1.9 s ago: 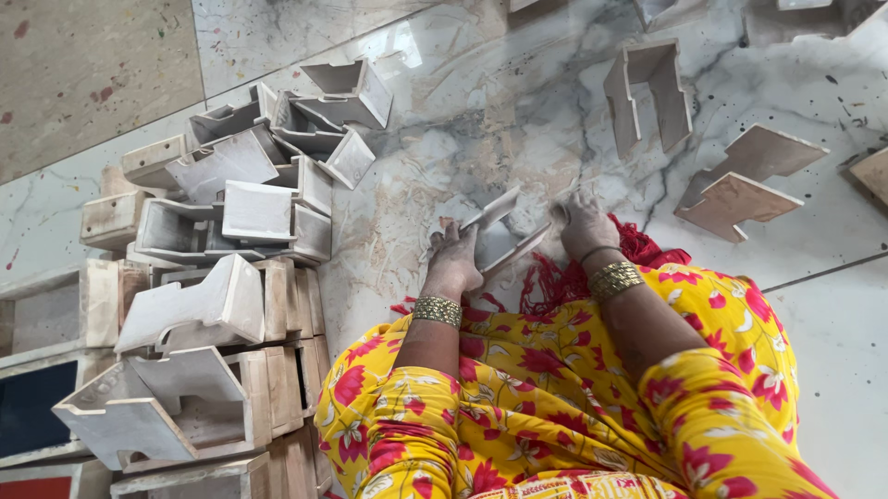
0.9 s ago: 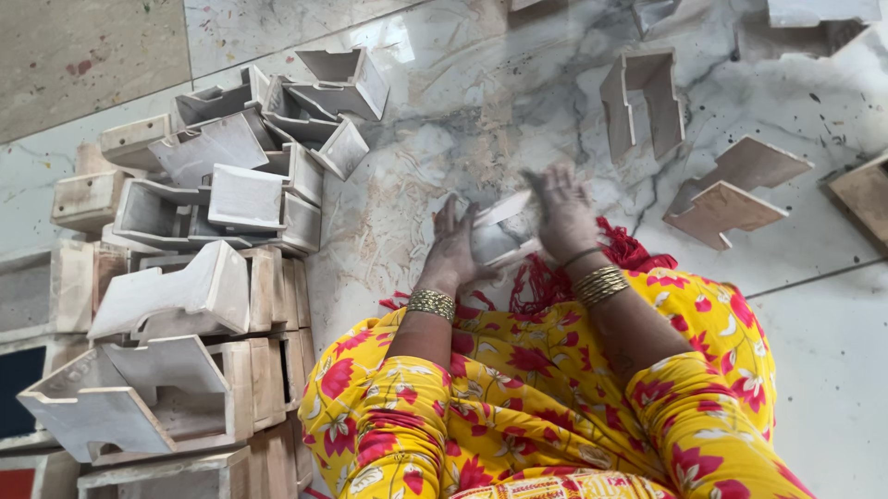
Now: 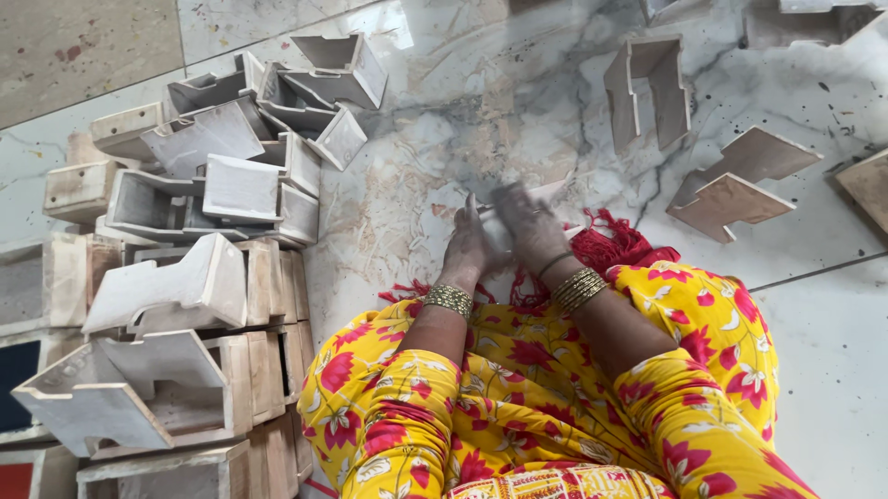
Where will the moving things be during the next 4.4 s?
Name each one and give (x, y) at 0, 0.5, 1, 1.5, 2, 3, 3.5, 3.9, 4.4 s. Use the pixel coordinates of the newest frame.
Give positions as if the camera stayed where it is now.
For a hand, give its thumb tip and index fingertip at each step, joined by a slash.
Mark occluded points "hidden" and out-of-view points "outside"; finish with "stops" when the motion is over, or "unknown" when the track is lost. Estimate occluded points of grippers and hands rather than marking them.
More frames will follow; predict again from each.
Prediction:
whitewashed U-shaped wooden holder: (505, 227) (508, 226) (519, 220) (466, 222) (471, 206) (528, 220) (525, 220) (503, 224) (502, 223)
dark sandpaper piece: (508, 198) (548, 179) (560, 194) (504, 178) (495, 185) (480, 196) (476, 193) (521, 182) (521, 187)
left hand: (516, 261)/(465, 197) (517, 259)/(470, 194) (513, 259)/(474, 205) (467, 279)/(436, 223) (490, 241)/(432, 171) (523, 251)/(513, 202) (510, 244)/(511, 202) (520, 260)/(486, 203) (525, 259)/(496, 207)
right hand: (518, 229)/(499, 190) (535, 221)/(549, 180) (553, 177)/(558, 181) (525, 204)/(521, 173) (514, 217)/(501, 187) (497, 244)/(479, 203) (495, 239)/(484, 197) (518, 227)/(511, 183) (521, 218)/(512, 196)

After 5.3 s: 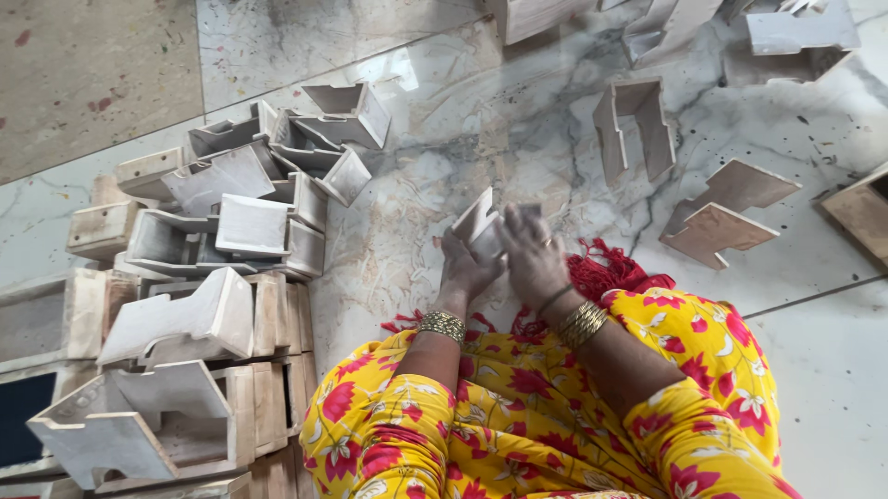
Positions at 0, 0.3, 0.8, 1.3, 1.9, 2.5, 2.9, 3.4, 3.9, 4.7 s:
whitewashed U-shaped wooden holder: (481, 230) (487, 231) (487, 232) (516, 250) (509, 254) (503, 256) (520, 259) (498, 243) (506, 236) (505, 241)
dark sandpaper piece: (524, 215) (527, 212) (531, 206) (533, 207) (536, 207) (511, 222) (552, 211) (547, 189) (472, 246) hidden
left hand: (503, 253)/(457, 222) (508, 261)/(457, 224) (506, 263)/(458, 225) (523, 285)/(491, 231) (522, 291)/(499, 237) (521, 295)/(498, 234) (523, 297)/(501, 236) (501, 271)/(465, 222) (500, 259)/(468, 230) (480, 294)/(479, 274)
right hand: (516, 254)/(503, 217) (523, 271)/(503, 223) (516, 252)/(502, 210) (535, 221)/(524, 181) (519, 246)/(518, 214) (506, 248)/(500, 225) (535, 238)/(527, 209) (551, 222)/(534, 187) (485, 272)/(468, 257) (468, 294)/(454, 278)

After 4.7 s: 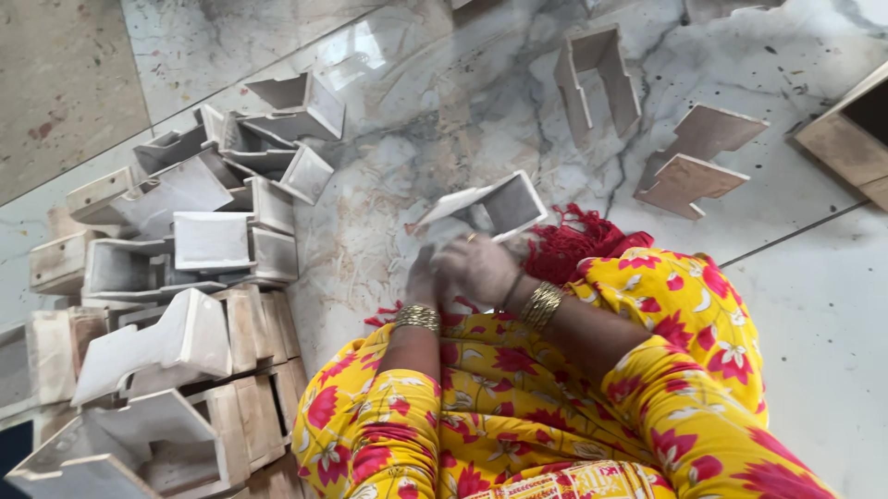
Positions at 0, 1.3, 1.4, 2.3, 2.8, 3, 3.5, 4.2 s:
whitewashed U-shaped wooden holder: (486, 215) (491, 255) (489, 261) (460, 259) (461, 262) (460, 261) (459, 260) (464, 266)
dark sandpaper piece: hidden hidden (486, 191) (487, 231) (473, 263) (479, 262) hidden hidden
left hand: (467, 272)/(464, 252) (457, 245)/(457, 238) (461, 252)/(459, 244) (446, 234)/(444, 226) (459, 238)/(452, 229) (460, 237)/(449, 228) (460, 241)/(447, 231) (464, 244)/(448, 237)
right hand: (451, 275)/(435, 261) (503, 244)/(486, 240) (501, 225)/(485, 195) (505, 247)/(487, 241) (492, 266)/(471, 265) (498, 285)/(487, 274) (461, 286)/(442, 279) (489, 280)/(490, 279)

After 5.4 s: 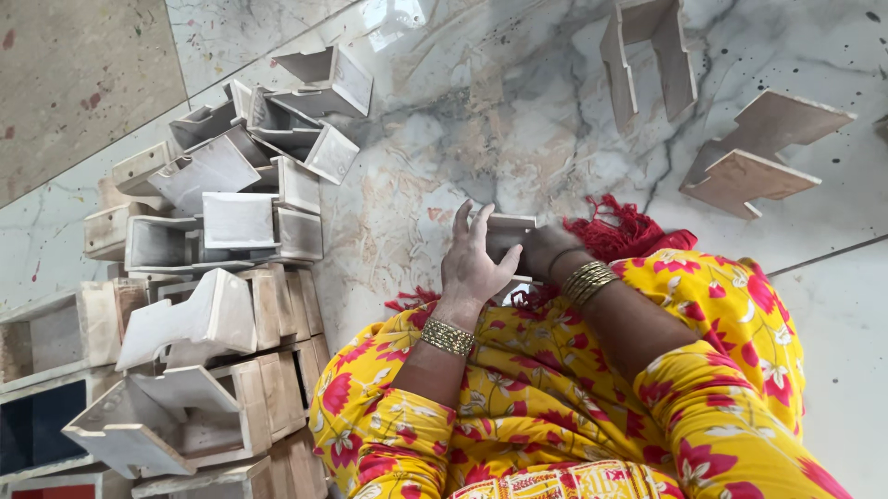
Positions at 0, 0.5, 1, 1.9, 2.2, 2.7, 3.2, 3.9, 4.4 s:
whitewashed U-shaped wooden holder: (508, 247) (506, 231) (501, 218) (467, 208) (444, 203) (477, 186) (505, 220) stops
dark sandpaper piece: hidden hidden (514, 223) (523, 214) (511, 233) (524, 177) (535, 158) (517, 185) (527, 172)
left hand: (518, 250)/(488, 204) (527, 248)/(509, 250) (517, 241)/(499, 251) (433, 192)/(428, 196) (497, 214)/(474, 207) (441, 188)/(452, 181) (474, 193)/(486, 200) (478, 199)/(475, 202) (474, 195)/(471, 204)
right hand: (522, 260)/(522, 254) (518, 257)/(517, 248) (496, 247)/(502, 232) (516, 224)/(506, 210) (516, 237)/(516, 227) (530, 201)/(527, 169) (537, 167)/(533, 154) (532, 175)/(512, 183) (534, 177)/(519, 166)

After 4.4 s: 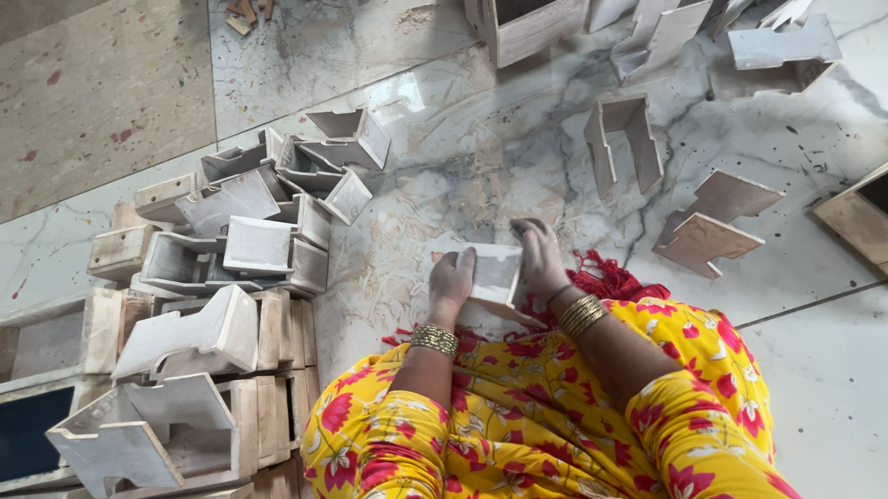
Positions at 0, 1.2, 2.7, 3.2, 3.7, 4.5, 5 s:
whitewashed U-shaped wooden holder: (494, 277) (475, 289) (473, 293) (485, 279) stops
dark sandpaper piece: (519, 230) (495, 260) (504, 256) (469, 248) (488, 298) (480, 281) (512, 269)
left hand: (468, 249)/(465, 258) (446, 245)/(451, 260) (450, 248)/(451, 267) (456, 261)/(454, 269) (465, 262)/(459, 275) (433, 253)/(415, 257) (461, 273)/(446, 250)
right hand: (525, 235)/(512, 225) (495, 286)/(493, 254) (496, 296)/(505, 276) (485, 299)/(483, 254) (514, 327)/(483, 286) (504, 316)/(484, 280) (530, 302)/(518, 266)

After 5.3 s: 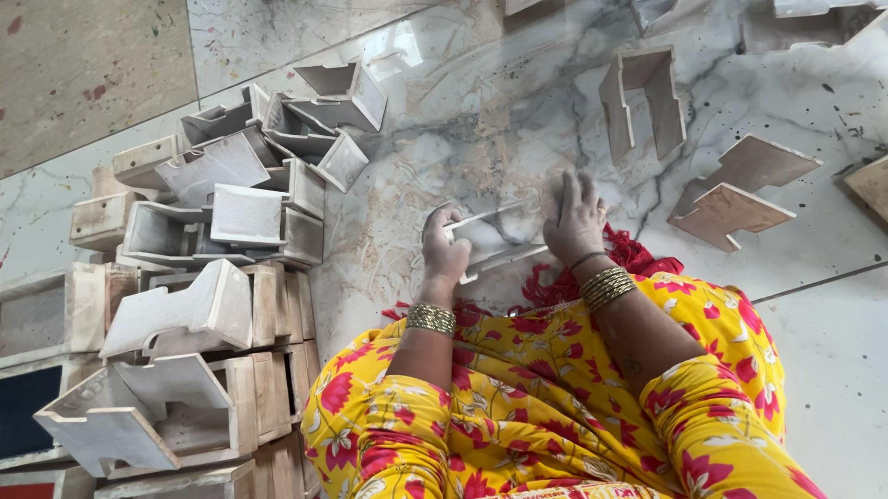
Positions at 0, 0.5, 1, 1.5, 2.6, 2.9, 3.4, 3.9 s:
whitewashed U-shaped wooden holder: (494, 240) (511, 244) (504, 236) (496, 230) (485, 224) stops
dark sandpaper piece: (558, 191) (526, 215) (548, 211) (524, 214) (518, 198) (494, 207) (516, 210) (507, 206)
left hand: (458, 238)/(459, 215) (486, 247)/(490, 225) (488, 248)/(460, 205) (491, 270)/(474, 196) (489, 254)/(442, 192) (487, 249)/(436, 195) (503, 246)/(440, 201) (502, 248)/(443, 200)
right hand: (548, 215)/(549, 174) (539, 243)/(527, 210) (546, 245)/(534, 212) (530, 257)/(517, 241) (526, 233)/(513, 185) (519, 246)/(491, 198) (554, 216)/(536, 167) (532, 239)/(507, 199)

